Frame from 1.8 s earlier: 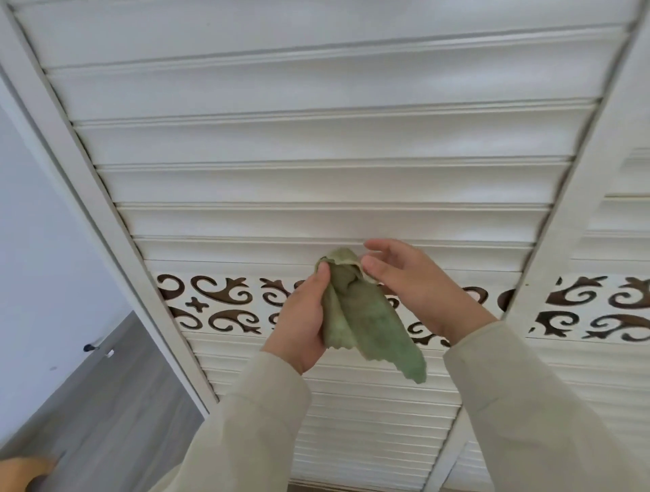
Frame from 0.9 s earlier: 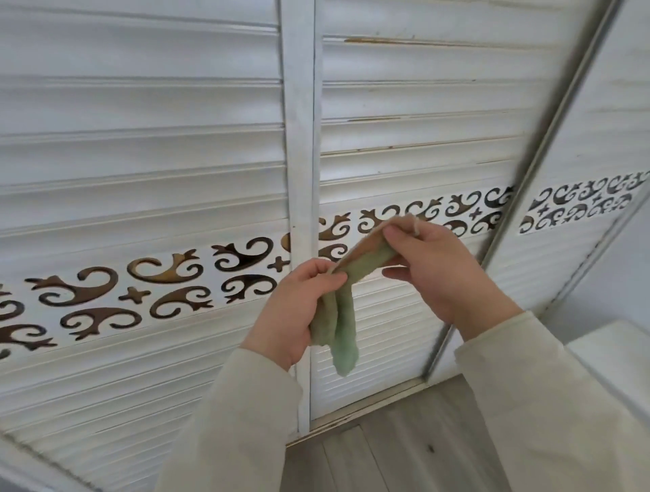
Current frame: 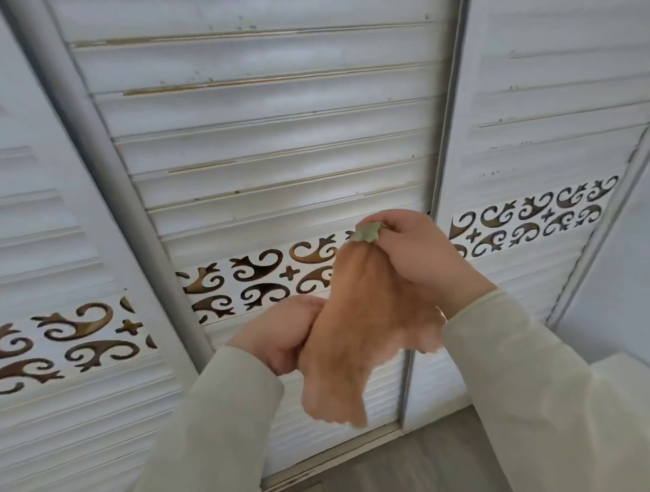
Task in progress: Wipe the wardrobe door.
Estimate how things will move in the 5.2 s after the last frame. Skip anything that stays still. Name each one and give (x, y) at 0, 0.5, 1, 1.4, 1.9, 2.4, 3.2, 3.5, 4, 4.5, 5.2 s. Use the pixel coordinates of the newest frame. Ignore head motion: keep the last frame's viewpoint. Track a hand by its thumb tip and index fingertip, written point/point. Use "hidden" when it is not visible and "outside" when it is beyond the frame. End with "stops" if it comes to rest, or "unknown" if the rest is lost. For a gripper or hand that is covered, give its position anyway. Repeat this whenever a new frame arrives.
green and pink cleaning cloth: (361, 320) (300, 202) outside outside outside outside outside outside outside outside outside
right hand: (366, 226)/(352, 229) (304, 136)/(317, 137) outside outside outside outside outside outside outside outside outside

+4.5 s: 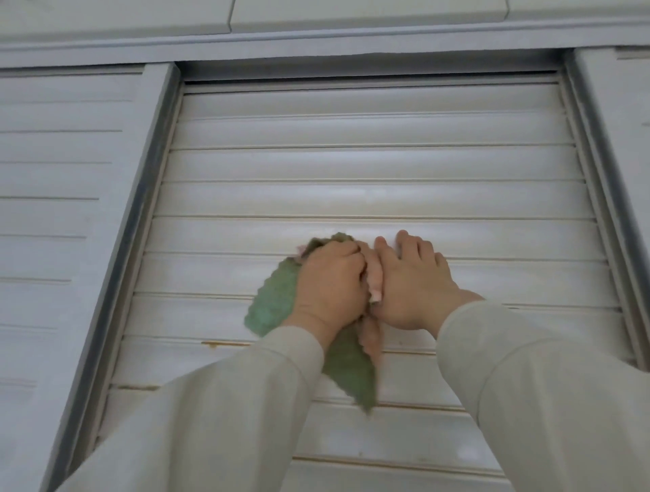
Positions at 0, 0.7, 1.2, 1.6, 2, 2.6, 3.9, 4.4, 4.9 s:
green and pink cleaning cloth: (335, 314) (178, 289) (366, 326) (350, 335) (381, 363) (387, 346) (548, 340) (557, 344) (554, 345)
left hand: (360, 271)/(355, 280) (209, 271)/(208, 275) (353, 254)/(368, 262) (346, 248)/(361, 250) (304, 264)/(301, 231) (297, 265)/(295, 231) (331, 265)/(324, 234) (326, 271)/(319, 240) (315, 268)/(305, 239)
right hand: (363, 295)/(378, 236) (356, 290)/(372, 234) (383, 268)/(373, 242) (328, 283)/(336, 294) (365, 287)/(371, 263) (387, 285)/(395, 265) (497, 280)/(500, 267) (554, 282)/(578, 271) (550, 293)/(578, 273)

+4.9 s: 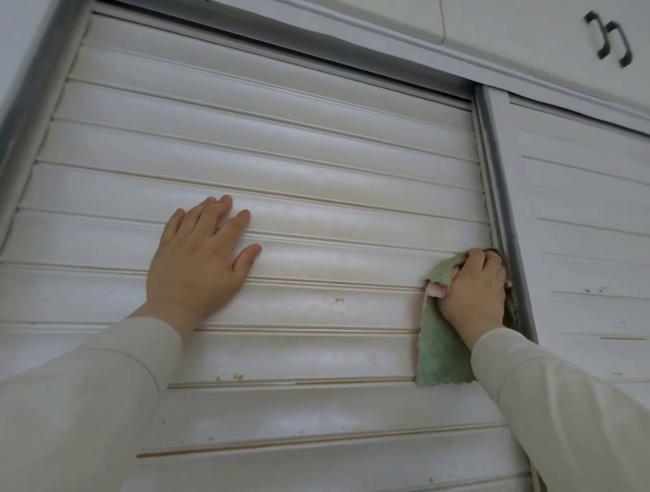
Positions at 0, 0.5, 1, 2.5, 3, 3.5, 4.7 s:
green and pink cleaning cloth: (449, 323) (327, 332) (438, 320) (405, 373) (424, 378) (358, 362) (362, 369)
white slatted sliding wardrobe door: (310, 355) (310, 355) (310, 355) (287, 373) (291, 372) (300, 378) (312, 396)
left hand: (249, 244)/(238, 213) (240, 246)/(232, 212) (246, 246)/(237, 212) (253, 248)/(244, 213) (261, 251)/(248, 216) (284, 254)/(276, 220) (163, 253)/(129, 208)
right hand: (449, 280)/(469, 264) (325, 265)/(339, 240) (406, 301)/(440, 266) (386, 302)/(390, 300) (427, 299)/(426, 300) (352, 303)/(344, 289) (339, 300)/(342, 296)

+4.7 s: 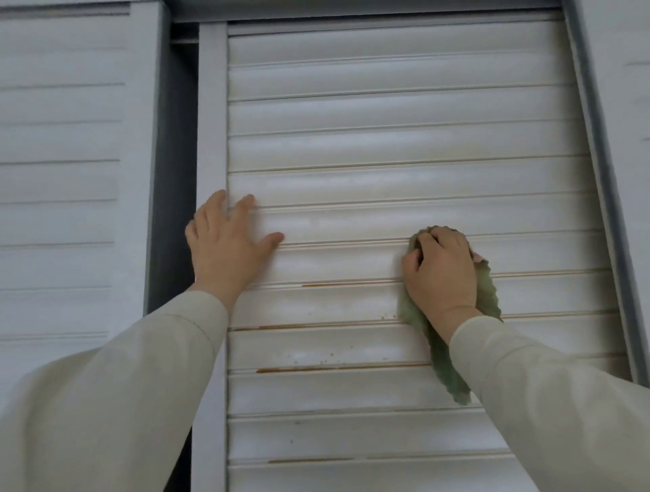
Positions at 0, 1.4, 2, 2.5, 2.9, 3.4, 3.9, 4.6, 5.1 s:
green and pink cleaning cloth: (447, 309) (311, 319) (292, 291) (293, 281) (348, 258) (382, 258) (310, 330) (352, 323) (304, 366)
white slatted sliding wardrobe door: (406, 330) (430, 304) (411, 298) (417, 296) (429, 278) (438, 280) (435, 300) (438, 308) (439, 314)
left hand: (275, 231)/(245, 200) (240, 214)/(249, 235) (234, 215)/(243, 234) (233, 216)/(241, 235) (233, 217)/(242, 240) (242, 216)/(248, 237) stops
right hand: (420, 253)/(422, 249) (291, 276)/(288, 258) (271, 256)/(270, 220) (268, 249)/(274, 212) (319, 235)/(346, 183) (355, 227)/(401, 185) (285, 315)/(276, 270) (333, 289)/(346, 247) (304, 318)/(302, 292)

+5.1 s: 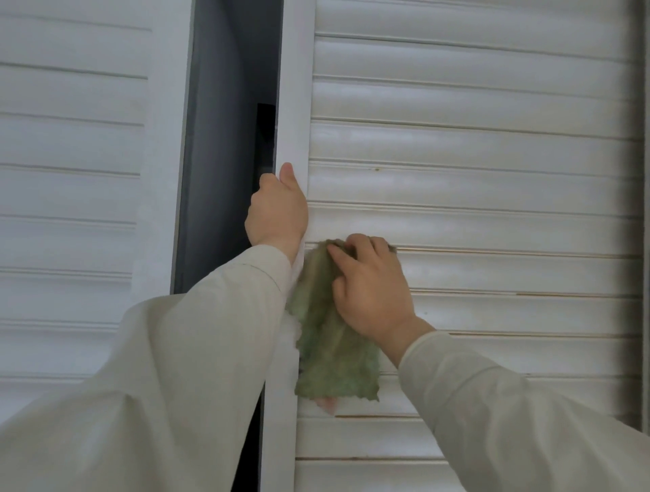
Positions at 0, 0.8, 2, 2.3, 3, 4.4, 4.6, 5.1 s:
green and pink cleaning cloth: (337, 325) (387, 331) (419, 291) (382, 324) (436, 330) (463, 291) (453, 299) (510, 308)
white slatted sliding wardrobe door: (477, 284) (480, 290) (494, 275) (479, 280) (499, 282) (484, 286) (490, 286) (461, 279)
left hand: (281, 165)/(278, 186) (284, 165)/(280, 188) (282, 166)/(277, 190) (281, 171)/(275, 194) (364, 203)/(361, 181) (357, 216)/(363, 198) (357, 217)/(363, 199) (408, 228)/(411, 217)
right hand: (342, 277)/(336, 251) (404, 268)/(400, 257) (413, 253)/(434, 224) (359, 285)/(365, 249) (422, 280)/(422, 254) (439, 242)/(450, 211) (446, 252)/(459, 216) (497, 252)/(512, 232)

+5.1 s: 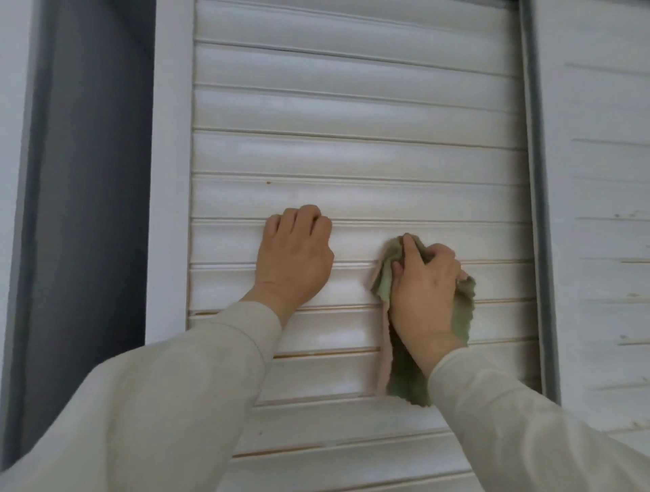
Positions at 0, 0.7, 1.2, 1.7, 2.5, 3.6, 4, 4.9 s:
green and pink cleaning cloth: (416, 320) (400, 337) (450, 340) (420, 340) (416, 335) (404, 309) (469, 279) (344, 283)
white slatted sliding wardrobe door: (366, 294) (353, 303) (353, 302) (345, 295) (349, 301) (305, 296) (304, 298) (284, 303)
left hand: (311, 244)/(314, 232) (306, 242)/(305, 227) (294, 217)/(282, 227) (348, 227)/(341, 195) (391, 228)/(385, 196) (348, 230)/(340, 197) (349, 230)/(340, 197) (260, 215)/(243, 183)
right hand: (402, 264)/(416, 242) (400, 278)/(400, 263) (438, 279)/(438, 269) (442, 283)/(443, 272) (416, 287)/(409, 273) (441, 282)/(445, 273) (442, 253)/(473, 239) (312, 266)/(329, 224)

